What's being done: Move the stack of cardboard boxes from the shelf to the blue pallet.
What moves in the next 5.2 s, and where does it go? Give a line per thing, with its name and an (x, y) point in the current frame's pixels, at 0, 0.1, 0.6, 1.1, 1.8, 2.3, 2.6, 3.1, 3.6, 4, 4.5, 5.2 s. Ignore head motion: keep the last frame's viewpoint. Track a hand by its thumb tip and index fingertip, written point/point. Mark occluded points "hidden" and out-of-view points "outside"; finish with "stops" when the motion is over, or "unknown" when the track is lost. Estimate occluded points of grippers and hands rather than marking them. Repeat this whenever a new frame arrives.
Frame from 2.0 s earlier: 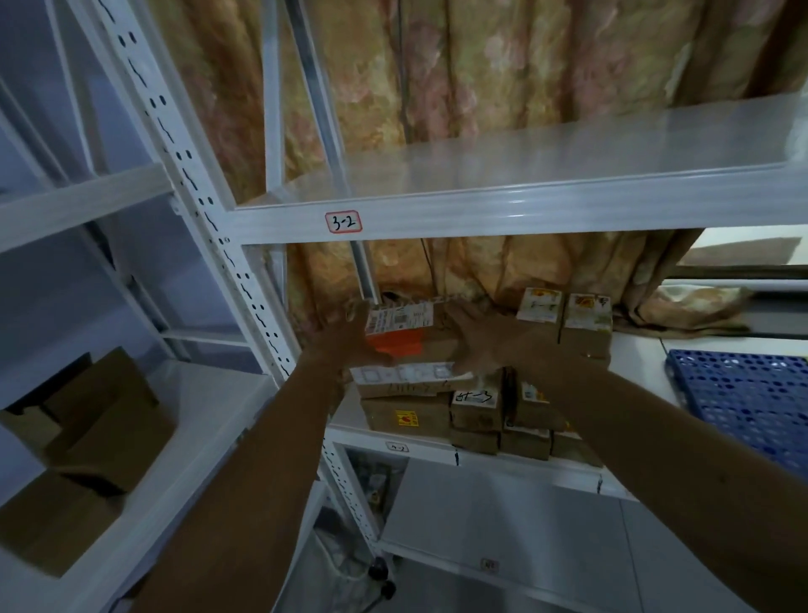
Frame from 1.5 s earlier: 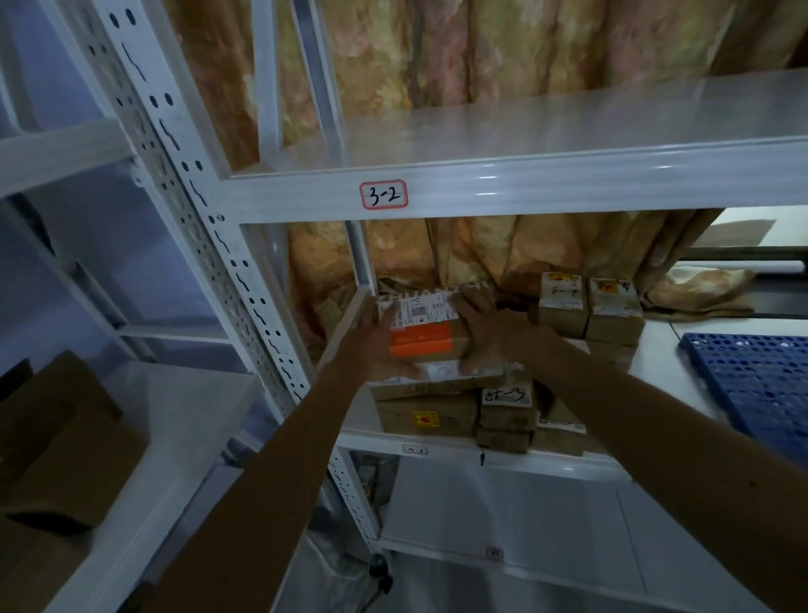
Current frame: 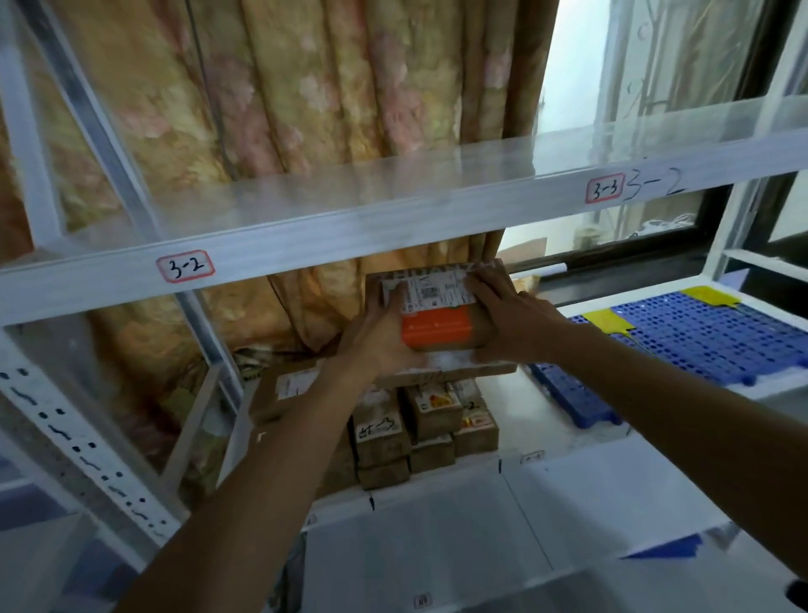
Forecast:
stack of cardboard boxes with orange tape: (436, 322) (450, 325) (521, 329) (571, 322) (597, 337) (599, 345) (586, 337) (569, 316) (566, 311) stops
left hand: (435, 362)/(405, 276) (449, 366)/(418, 279) (531, 369)/(485, 289) (583, 351)/(535, 281) (611, 358)/(562, 307) (619, 366)/(567, 320) (591, 359)/(565, 317) (557, 333)/(550, 298) (550, 330)/(544, 295) (545, 328)/(541, 294) (549, 330)/(542, 301) (550, 325)/(533, 287)
right hand: (469, 359)/(466, 275) (481, 363)/(480, 277) (567, 369)/(552, 278) (609, 353)/(597, 276) (638, 360)/(617, 299) (642, 360)/(623, 312) (630, 344)/(618, 309) (607, 308)/(588, 292) (602, 305)/(583, 291) (601, 304)/(580, 288) (602, 314)/(582, 290) (622, 293)/(590, 251)

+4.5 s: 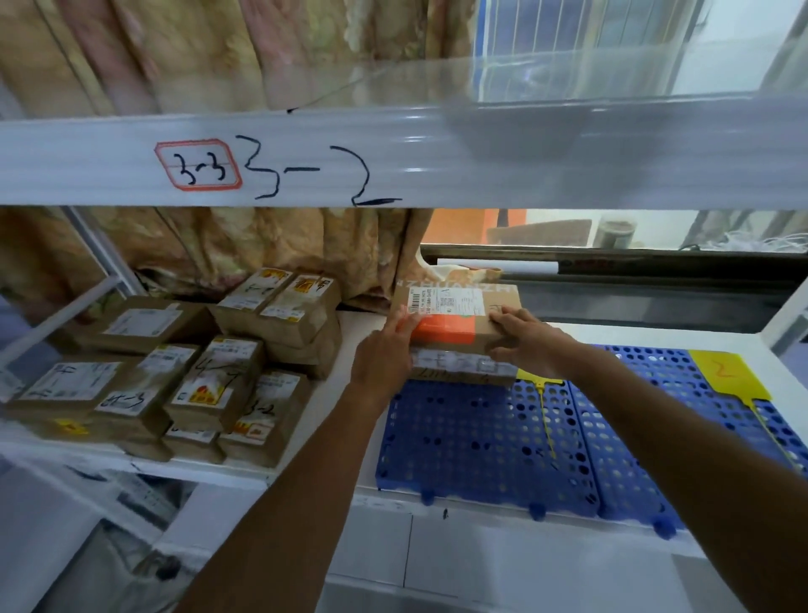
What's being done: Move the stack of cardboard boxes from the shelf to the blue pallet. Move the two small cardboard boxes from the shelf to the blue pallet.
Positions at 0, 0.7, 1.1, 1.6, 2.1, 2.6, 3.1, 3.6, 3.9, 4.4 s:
small cardboard box with white and yellow label: (216, 382) (216, 382) (216, 382) (216, 382) (216, 382) (216, 382) (212, 376) (217, 369) (208, 354) (227, 354)
left hand: (408, 351)/(417, 311) (295, 357)/(300, 296) outside outside outside/(0, 338) (93, 383)/(101, 361) (102, 372)/(123, 354) (96, 354)/(113, 336) (118, 369)/(136, 334) (141, 407)/(151, 360)
right hand: (488, 353)/(490, 310) (406, 346)/(424, 263) (164, 404)/(204, 299) outside/(94, 334) (126, 383)/(169, 327) (144, 391)/(192, 352) (152, 401)/(192, 354) (161, 391)/(196, 342) (155, 381)/(191, 327) (170, 388)/(205, 328)

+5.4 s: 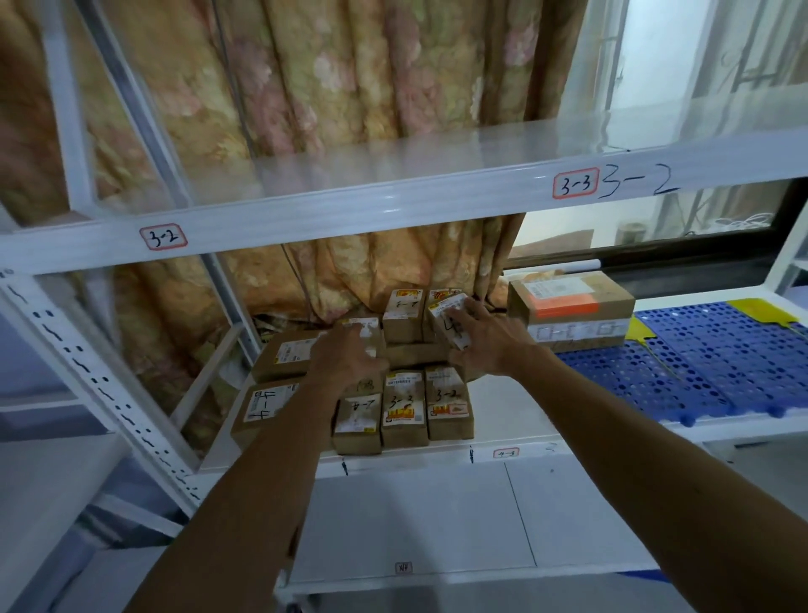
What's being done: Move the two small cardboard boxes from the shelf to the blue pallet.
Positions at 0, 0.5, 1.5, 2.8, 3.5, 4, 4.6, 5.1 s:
small cardboard box with white label: (361, 351) (411, 346) (716, 407) (728, 333) (716, 341) (715, 349) (695, 331) (683, 326)
small cardboard box with white and yellow label: (457, 331) (522, 346) outside outside (806, 338) (796, 341) (764, 332) (762, 324)
left hand: (392, 364)/(361, 331) (448, 355)/(413, 312) (789, 439)/(731, 391) (790, 336)/(737, 323) (774, 344)/(734, 335) (773, 352)/(734, 335) (748, 331)/(710, 322) (733, 322)/(695, 313)
right hand: (445, 350)/(449, 303) (504, 364)/(512, 315) outside outside outside/(797, 325) (802, 352)/(783, 326) (764, 322)/(750, 311) (757, 320)/(749, 296)

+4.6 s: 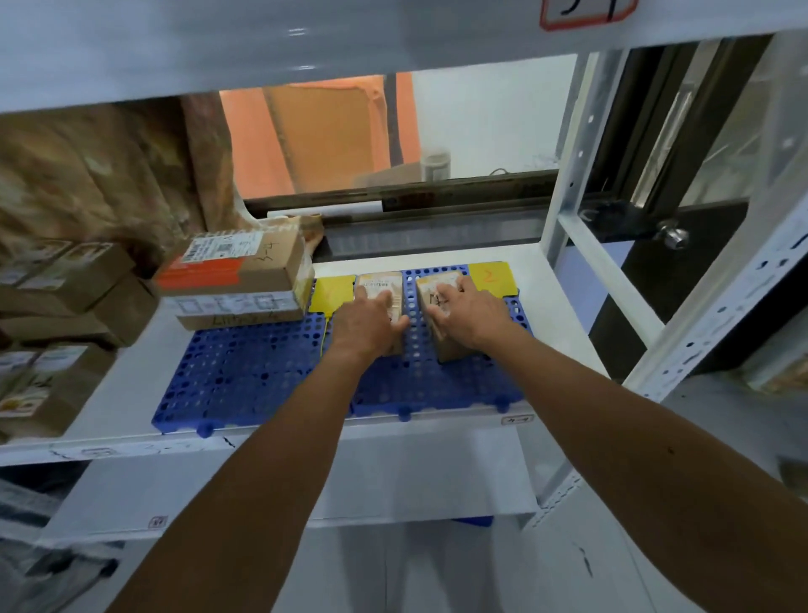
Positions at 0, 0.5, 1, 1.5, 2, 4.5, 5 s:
small cardboard box with white label: (380, 307) (379, 298) (380, 294) (384, 290) (383, 288) hidden (316, 296)
small cardboard box with white and yellow label: (446, 312) (445, 303) (446, 287) (432, 287) (431, 284) hidden (362, 290)
left hand: (407, 315)/(383, 299) (403, 301)/(381, 285) (390, 287)/(382, 280) (386, 281)/(388, 270) (380, 265)/(374, 248) outside outside
right hand: (430, 303)/(442, 285) (423, 300)/(441, 266) (424, 280)/(447, 262) (415, 277)/(430, 257) (419, 270)/(425, 240) outside outside

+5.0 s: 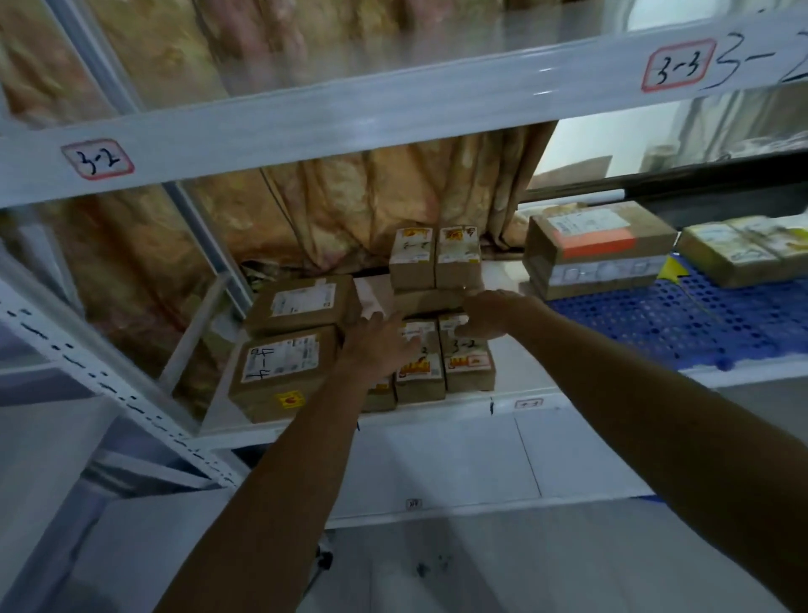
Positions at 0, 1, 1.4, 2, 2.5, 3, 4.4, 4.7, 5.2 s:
small cardboard box with white and orange label: (419, 360) (418, 358) (418, 358) (421, 360) (421, 359) (430, 359) (654, 295) (727, 339) (648, 338)
small cardboard box marked 3-2: (467, 355) (465, 351) (465, 349) (514, 318) (539, 322) (538, 317) outside outside (780, 354)
left hand: (419, 335)/(398, 316) (415, 353)/(408, 341) (412, 356)/(408, 339) (431, 336)/(423, 329) (452, 357)/(426, 343) (459, 360)/(435, 338) (709, 300)/(669, 258) (782, 342)/(729, 308) (688, 337)/(654, 320)
right hand: (452, 328)/(464, 314) (440, 359)/(456, 325) (439, 359)/(460, 324) (486, 329)/(508, 285) (513, 333)/(538, 297) (515, 327)/(544, 287) outside outside (762, 361)/(767, 332)

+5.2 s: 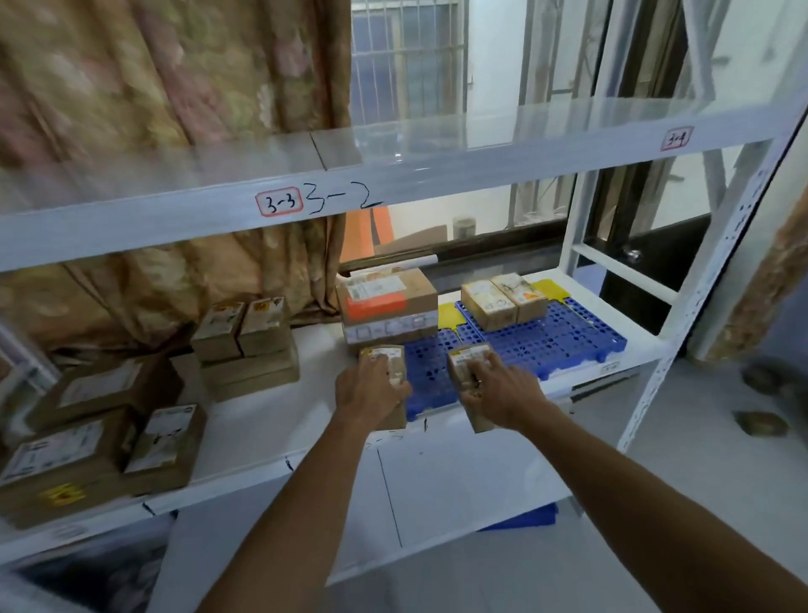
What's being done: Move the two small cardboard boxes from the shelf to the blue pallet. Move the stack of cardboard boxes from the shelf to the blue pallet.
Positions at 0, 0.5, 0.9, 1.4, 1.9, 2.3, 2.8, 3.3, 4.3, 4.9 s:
small cardboard box with white and orange label: (384, 384) (378, 369) stops
small cardboard box marked 3-2: (477, 384) (458, 357) (432, 351) (431, 357) (418, 360) stops
left hand: (407, 380)/(391, 369) (393, 365)/(380, 355) (394, 367)/(376, 361) (388, 360)/(381, 357) (389, 356)/(384, 351) (389, 354)/(383, 345) (384, 354)/(371, 342) (366, 326)/(326, 327) (53, 553)/(4, 524) outside
right hand: (462, 391)/(471, 368) (445, 365)/(455, 344) (419, 360)/(428, 339) (415, 355)/(421, 348) (406, 367)/(408, 355) (415, 376)/(403, 358) (410, 327)/(412, 314) (414, 311)/(413, 294) (223, 433)/(221, 402) (134, 496)/(138, 432)

